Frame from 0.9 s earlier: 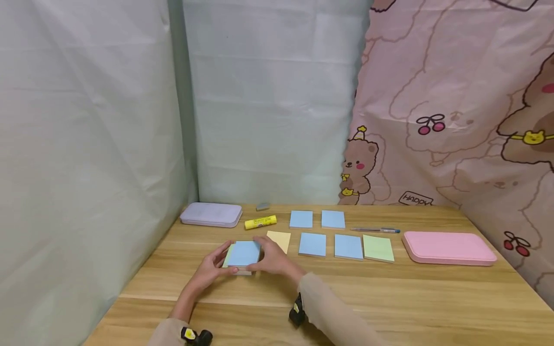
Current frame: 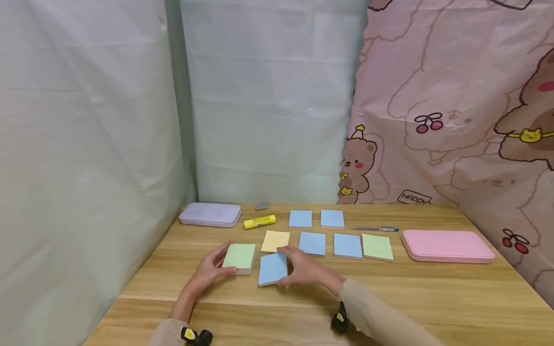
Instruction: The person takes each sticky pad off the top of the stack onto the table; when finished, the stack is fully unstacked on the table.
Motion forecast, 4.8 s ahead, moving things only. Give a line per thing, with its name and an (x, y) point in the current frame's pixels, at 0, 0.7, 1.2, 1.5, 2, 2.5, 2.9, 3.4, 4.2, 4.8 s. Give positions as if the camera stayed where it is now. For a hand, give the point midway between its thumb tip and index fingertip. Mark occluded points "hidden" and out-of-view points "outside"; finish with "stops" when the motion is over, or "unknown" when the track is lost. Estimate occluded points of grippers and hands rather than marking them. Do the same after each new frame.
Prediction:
blue sticky note pad: (273, 268) (274, 276) stops
green sticky note pad: (239, 256) (239, 256) (239, 256) (239, 256) (239, 255) (246, 253) (272, 252) (317, 266) (320, 276) (320, 275)
right hand: (267, 266) (264, 265) (243, 251) (235, 254) (233, 256) (241, 252) (267, 251) (311, 264) (311, 264) (265, 244)

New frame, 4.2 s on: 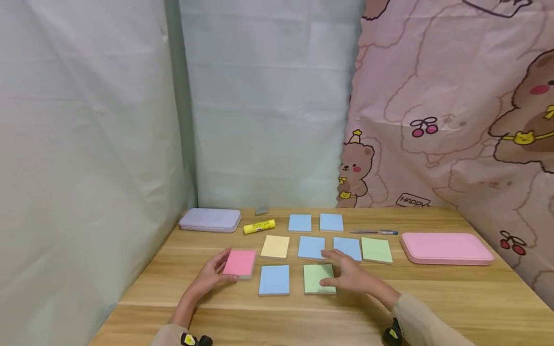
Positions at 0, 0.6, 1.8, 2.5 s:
pink sticky note pad: (240, 262) (240, 262) (237, 261) (245, 253)
right hand: (310, 267) (264, 248) (230, 262) (240, 252)

